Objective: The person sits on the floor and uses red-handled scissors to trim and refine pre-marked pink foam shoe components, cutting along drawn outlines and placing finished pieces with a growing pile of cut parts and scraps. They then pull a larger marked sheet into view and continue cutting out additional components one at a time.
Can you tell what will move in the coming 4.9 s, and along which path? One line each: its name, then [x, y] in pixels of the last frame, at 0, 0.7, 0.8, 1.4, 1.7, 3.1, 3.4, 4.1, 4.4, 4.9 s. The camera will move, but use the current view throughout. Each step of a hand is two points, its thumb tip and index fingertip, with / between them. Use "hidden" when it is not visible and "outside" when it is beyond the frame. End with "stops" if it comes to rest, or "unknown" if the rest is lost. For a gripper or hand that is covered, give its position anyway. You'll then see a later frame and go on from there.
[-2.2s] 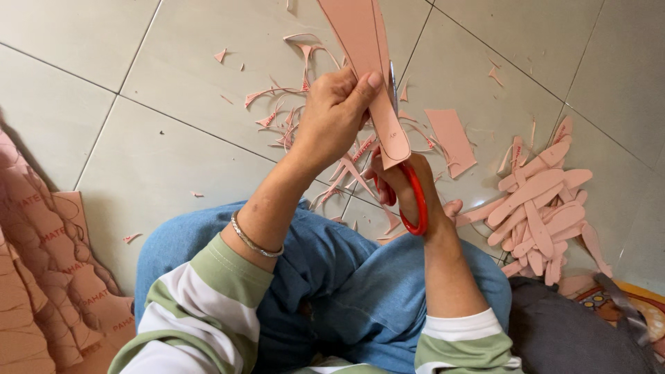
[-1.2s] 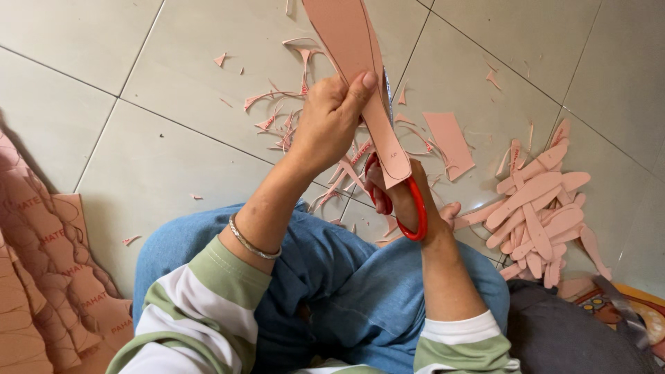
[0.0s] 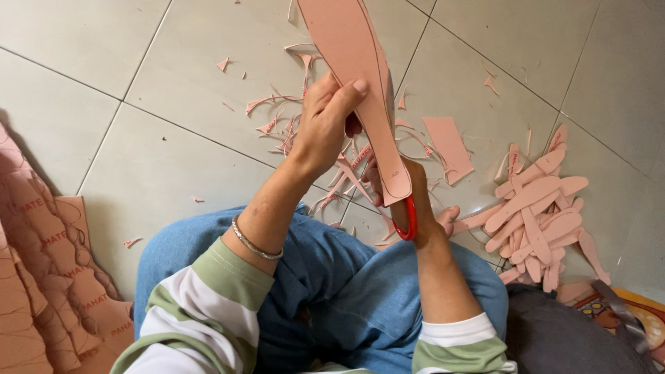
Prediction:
red-handled scissors: [403, 192] [398, 196] [398, 197] [391, 181] [393, 181] [401, 172] [392, 175] [397, 175] [402, 170] [403, 168]
pink foam insole piece with drawn outline: [366, 88] [368, 93] [373, 99] [384, 107] [383, 109] [379, 126] [368, 128] [375, 141] [373, 151] [373, 153]
left hand: [364, 73]/[369, 88] [373, 81]/[377, 95] [378, 86]/[382, 99] [390, 101]/[396, 112] [388, 101]/[397, 116] [400, 106]/[399, 119] [375, 81]/[375, 80] [382, 90]/[382, 87] [393, 101]/[391, 95] [391, 100]/[390, 96]
right hand: [368, 173]/[372, 184] [373, 179]/[376, 188] [370, 177]/[372, 187] [379, 169]/[379, 179] [388, 167]/[386, 179] [376, 174]/[375, 184] [365, 174]/[366, 184] [367, 176]/[367, 185] [383, 170]/[378, 183] [383, 172]/[379, 188]

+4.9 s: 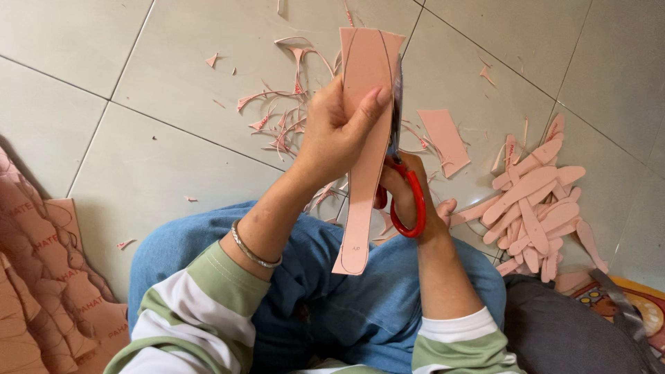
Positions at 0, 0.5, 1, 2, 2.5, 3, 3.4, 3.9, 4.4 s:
red-handled scissors: [399, 162] [402, 158] [406, 157] [418, 150] [396, 155] [457, 129] [455, 132] [389, 146] [392, 147]
pink foam insole piece with drawn outline: [368, 148] [370, 154] [368, 160] [371, 169] [365, 143] [332, 198] [399, 50] [312, 36] [326, 38]
left hand: [384, 93]/[383, 88] [391, 102]/[389, 98] [395, 111]/[390, 108] [406, 123]/[398, 121] [374, 82]/[379, 86] [389, 163]/[412, 151] [412, 133]/[411, 112] [367, 79]/[354, 61] [377, 87]/[360, 63]
right hand: [378, 167]/[374, 182] [383, 159]/[377, 180] [386, 155]/[378, 179] [402, 142]/[393, 168] [379, 166]/[374, 170] [431, 139]/[426, 143] [416, 132]/[408, 135] [384, 157]/[359, 146] [396, 155]/[361, 158]

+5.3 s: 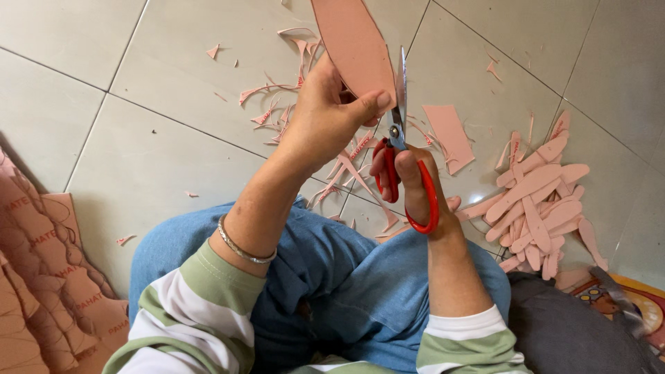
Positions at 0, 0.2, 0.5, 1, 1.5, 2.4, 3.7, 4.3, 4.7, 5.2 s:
red-handled scissors: [399, 148] [399, 148] [400, 147] [441, 123] [425, 122] [395, 145] [390, 158] [400, 151] [402, 148] [428, 159]
pink foam insole piece with drawn outline: [346, 29] [345, 30] [367, 32] [404, 93] [397, 118] [372, 163] [366, 174] [379, 187] [380, 187] [341, 196]
left hand: [387, 95]/[374, 67] [388, 92]/[373, 67] [396, 107]/[387, 77] [389, 99]/[376, 119] [392, 104]/[388, 125] [374, 76]/[373, 112] [372, 77]/[362, 117] [383, 90]/[379, 121] [385, 91]/[379, 127] [395, 110]/[371, 140]
right hand: [413, 155]/[375, 174] [413, 157]/[384, 182] [412, 145]/[381, 172] [407, 135]/[406, 149] [432, 123]/[394, 137] [415, 144]/[369, 166] [391, 158]/[371, 181] [410, 154]/[377, 174] [416, 157]/[387, 175] [466, 173]/[413, 187]

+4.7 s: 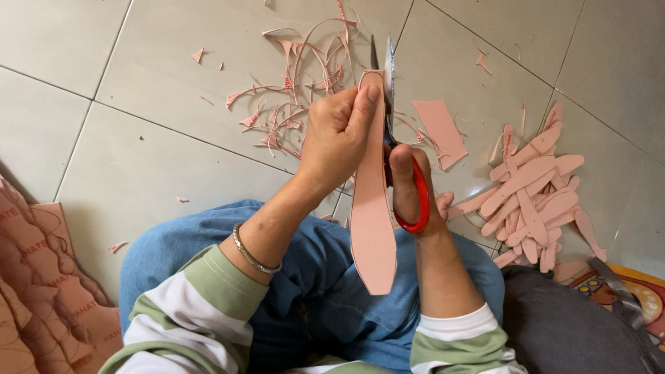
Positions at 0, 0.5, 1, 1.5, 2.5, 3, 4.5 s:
red-handled scissors: [393, 145] [417, 156] [413, 156] [413, 157] [422, 190] [479, 116] [439, 112]
pink foam insole piece with drawn outline: [371, 185] [332, 196] [328, 204] [327, 203] [260, 208] [369, 64] [336, 113]
left hand: [372, 89]/[368, 125] [382, 108]/[361, 139] [378, 105]/[368, 139] [379, 107]/[366, 141] [359, 146]/[324, 170] [295, 32]/[297, 41] [365, 85]/[372, 83]
right hand: [406, 154]/[380, 172] [454, 168]/[406, 184] [439, 175]/[398, 176] [442, 174]/[400, 183] [443, 200]/[418, 218] [516, 112]/[431, 112] [403, 123]/[399, 113]

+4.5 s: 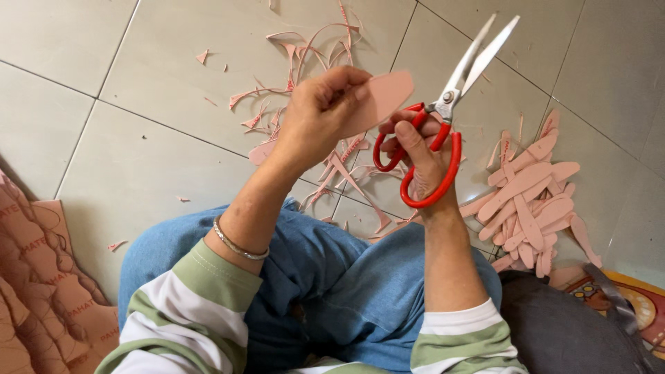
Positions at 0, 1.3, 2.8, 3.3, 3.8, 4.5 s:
red-handled scissors: [439, 117] [385, 135] [390, 140] [443, 115] [584, 193] [563, 180]
pink foam insole piece with drawn outline: [338, 116] [279, 31] [291, 37] [345, 72] [611, 181] [589, 240]
bunch of pink foam scraps: [312, 109] [312, 109] [312, 109] [312, 109] [312, 109] [334, 94]
left hand: [366, 89]/[373, 88] [344, 67]/[344, 58] [349, 74]/[348, 64] [346, 62]/[346, 74] [360, 95]/[360, 82] [321, 90]/[311, 49]
right hand: [404, 127]/[399, 118] [387, 141]/[358, 146] [399, 136]/[371, 172] [411, 130]/[415, 127] [626, 186]/[601, 165] [589, 162]/[575, 145]

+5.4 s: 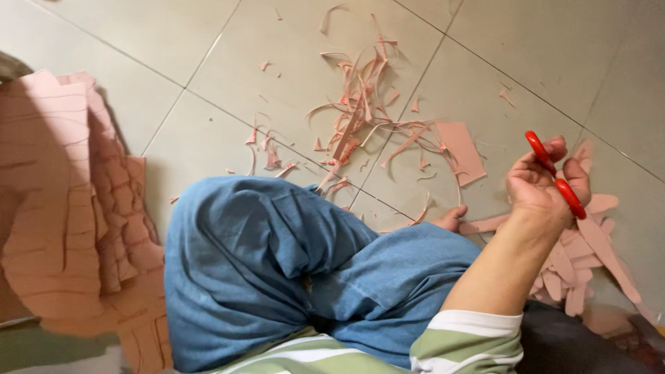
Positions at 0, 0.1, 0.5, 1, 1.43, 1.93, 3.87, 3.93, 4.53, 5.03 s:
red-handled scissors: [555, 177] [552, 169] [549, 154] [534, 128] [537, 144] [523, 143] [618, 252] [618, 261] [611, 242] [408, 148]
pink foam insole cutout: hidden hidden [27, 192] [27, 192] [27, 192] [79, 165] [623, 204] [613, 220] [592, 245] [562, 280]
large pink sheet with traced outlines: [47, 192] [47, 192] [31, 182] [83, 177] [81, 177] [80, 177] hidden hidden hidden [267, 38]
right hand: [572, 160]/[565, 144] [569, 153]/[560, 137] [559, 135]/[548, 125] [554, 118]/[544, 109] [548, 123]/[534, 115] [529, 116]/[522, 111] [574, 236]/[577, 231] [575, 238]/[577, 237] [570, 229]/[572, 222] [409, 162]/[378, 148]

